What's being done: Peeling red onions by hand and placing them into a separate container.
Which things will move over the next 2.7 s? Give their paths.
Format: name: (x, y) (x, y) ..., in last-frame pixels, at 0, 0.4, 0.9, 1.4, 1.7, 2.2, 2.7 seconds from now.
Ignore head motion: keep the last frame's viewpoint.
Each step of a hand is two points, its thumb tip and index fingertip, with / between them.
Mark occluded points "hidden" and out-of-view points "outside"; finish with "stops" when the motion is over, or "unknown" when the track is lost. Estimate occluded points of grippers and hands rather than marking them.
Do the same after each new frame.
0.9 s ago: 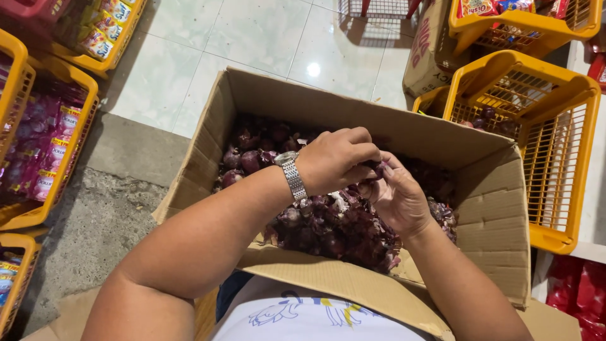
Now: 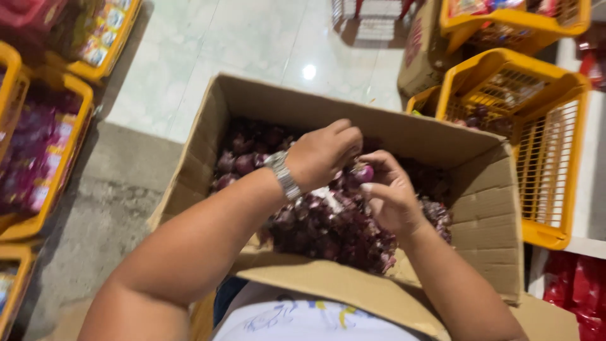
small red onion: (362, 173) (407, 155) (598, 178) hidden hidden hidden hidden
left hand: (354, 152)/(354, 148) (338, 167)/(346, 161) (335, 179)/(346, 179) (342, 185)/(347, 185) (334, 166)/(344, 161) (322, 114)/(334, 111) (331, 133)/(336, 117)
right hand: (361, 190)/(364, 161) (403, 164)/(406, 138) outside outside (420, 119)/(424, 100) (352, 194)/(345, 173) (381, 178)/(382, 155)

